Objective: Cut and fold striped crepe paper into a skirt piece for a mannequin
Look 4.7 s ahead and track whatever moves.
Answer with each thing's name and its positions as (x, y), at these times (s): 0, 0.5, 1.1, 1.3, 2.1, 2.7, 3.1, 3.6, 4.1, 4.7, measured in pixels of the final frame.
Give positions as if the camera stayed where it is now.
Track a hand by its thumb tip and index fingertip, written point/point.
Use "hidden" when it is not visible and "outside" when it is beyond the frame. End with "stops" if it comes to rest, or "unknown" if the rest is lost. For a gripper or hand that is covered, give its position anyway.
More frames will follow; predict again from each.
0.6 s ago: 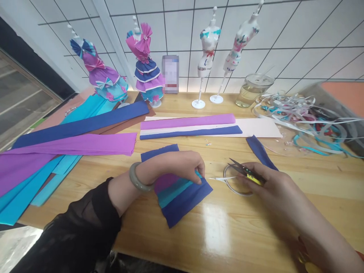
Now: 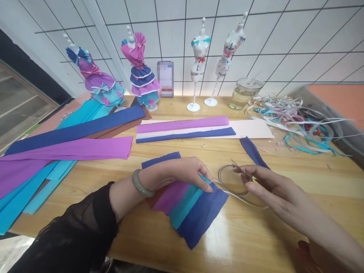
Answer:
yellow and black thread snips: (246, 174) (230, 190) (244, 173) (238, 191) (238, 190) (237, 190) (237, 190) (239, 191) (236, 192) (233, 190)
left hand: (214, 195)/(212, 187) (207, 201)/(209, 190) (213, 194)/(217, 183) (213, 192)/(217, 180) (215, 187)/(218, 176) (215, 186)/(216, 174) (215, 187)/(217, 175) (215, 189)/(216, 174) (219, 190)/(219, 179) (219, 191)/(220, 181)
right hand: (241, 183)/(234, 176) (231, 198)/(224, 197) (239, 183)/(233, 185) (240, 187)/(239, 202) (233, 180)/(234, 201) (230, 180)/(233, 200) (229, 180)/(235, 199) (231, 179)/(235, 200) (226, 181)/(235, 201) (224, 183)/(233, 201)

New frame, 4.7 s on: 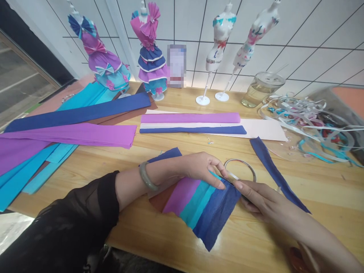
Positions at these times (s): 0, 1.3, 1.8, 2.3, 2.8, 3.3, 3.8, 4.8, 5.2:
striped crepe paper panel: (185, 197) (178, 194) (179, 188) (184, 183) (182, 187) (181, 189) (194, 179) (198, 160) (206, 160)
yellow and black thread snips: (242, 193) (244, 172) (273, 171) (305, 169) (360, 204) stops
thin roll of double-sided tape: (239, 175) (239, 167) (263, 172) (296, 179) (341, 188) stops
left hand: (226, 192)/(226, 180) (205, 193)/(211, 184) (211, 183)/(217, 172) (221, 158)/(217, 157) (221, 171)/(218, 169) (220, 173)/(217, 171) (226, 150)/(219, 147) (209, 118)/(202, 110) (216, 129)/(212, 114)
right hand: (233, 184)/(240, 203) (236, 178)/(238, 176) unknown

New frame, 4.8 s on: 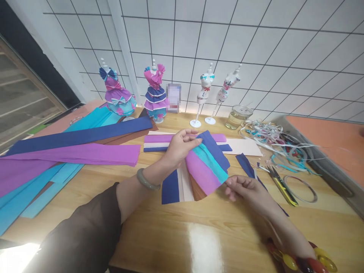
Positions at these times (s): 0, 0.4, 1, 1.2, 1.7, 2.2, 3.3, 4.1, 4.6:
striped crepe paper panel: (198, 173) (204, 172) (206, 176) (206, 176) (213, 177) (223, 179) (213, 189) (203, 186) (200, 201)
left hand: (204, 140)/(198, 133) (210, 148)/(205, 137) (206, 147)/(205, 139) (210, 151)/(206, 139) (220, 163)/(218, 146) (216, 182)/(221, 177) (211, 181)/(216, 179) (200, 179)/(206, 176) (198, 194)/(211, 189)
right hand: (225, 182)/(227, 189) (241, 177)/(231, 179) (238, 173)/(234, 176) (239, 172)/(238, 183) (249, 168)/(248, 176) (263, 162)/(255, 157) (249, 167)/(247, 166) (239, 178)/(235, 163) (230, 183)/(225, 164)

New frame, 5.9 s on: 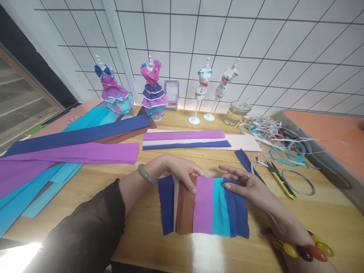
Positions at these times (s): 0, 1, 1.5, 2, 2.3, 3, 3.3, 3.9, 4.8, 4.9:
striped crepe paper panel: (202, 206) (205, 200) (213, 192) (212, 184) (213, 174) (214, 167) (215, 168) (156, 154) (165, 198) (173, 188)
left hand: (197, 196)/(212, 191) (197, 195)/(201, 190) (194, 188)/(202, 180) (186, 173)/(198, 164) (188, 159)/(195, 148) (191, 142)/(189, 141) (193, 139)/(190, 139) (157, 119)/(155, 117) (175, 155)/(178, 154) (176, 141)/(176, 142)
right hand: (225, 184)/(218, 168) (231, 176)/(230, 180) (246, 169)/(248, 173) (248, 165)/(247, 161) (254, 160)/(252, 155) (255, 159)/(253, 154) (255, 159)/(254, 155) (220, 186)/(209, 182) (202, 141)/(187, 143) (193, 137)/(177, 138)

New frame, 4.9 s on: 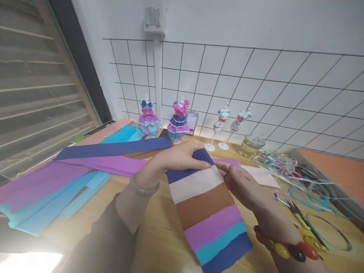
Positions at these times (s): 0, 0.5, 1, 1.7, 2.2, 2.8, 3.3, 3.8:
striped crepe paper panel: (206, 208) (207, 192) (227, 215) (208, 218) (206, 212) (209, 210) (209, 229) (215, 231)
small white mannequin with turquoise trim: (221, 123) (221, 123) (221, 123) (221, 123) (221, 123) (221, 121) (202, 117) (207, 126)
left hand: (211, 167)/(209, 167) (214, 156)/(210, 164) (214, 158)/(207, 166) (204, 155)/(200, 155) (215, 138)/(209, 135) (217, 131)/(214, 130) (202, 139)/(200, 136) (205, 148)/(204, 144)
right hand: (225, 166)/(206, 163) (219, 172)/(209, 165) (223, 178)/(222, 181) (194, 189)/(199, 190) (193, 186)/(198, 189) (194, 186)/(196, 187) (191, 186)/(192, 187) (235, 181)/(230, 179)

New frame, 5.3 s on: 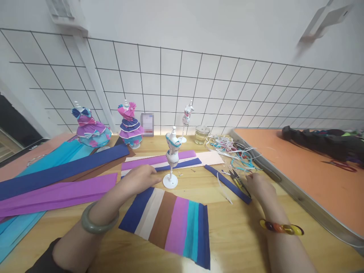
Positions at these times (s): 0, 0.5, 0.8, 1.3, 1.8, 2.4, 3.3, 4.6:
thin roll of double-sided tape: (257, 179) (272, 153) (254, 155) (225, 158) (224, 160) (226, 158) (209, 168) (201, 170)
tiny navy paper scrap: hidden hidden hidden (196, 207) (196, 192) (188, 197) (182, 204) (182, 204)
left hand: (162, 179)/(153, 183) (172, 188)/(164, 196) (202, 209)/(203, 184) (198, 193)/(204, 199) (198, 193)/(193, 197) (191, 189)/(189, 186) (180, 183)/(181, 192) (174, 169)/(171, 169)
right hand: (246, 176)/(246, 182) (261, 169)/(258, 167) unknown

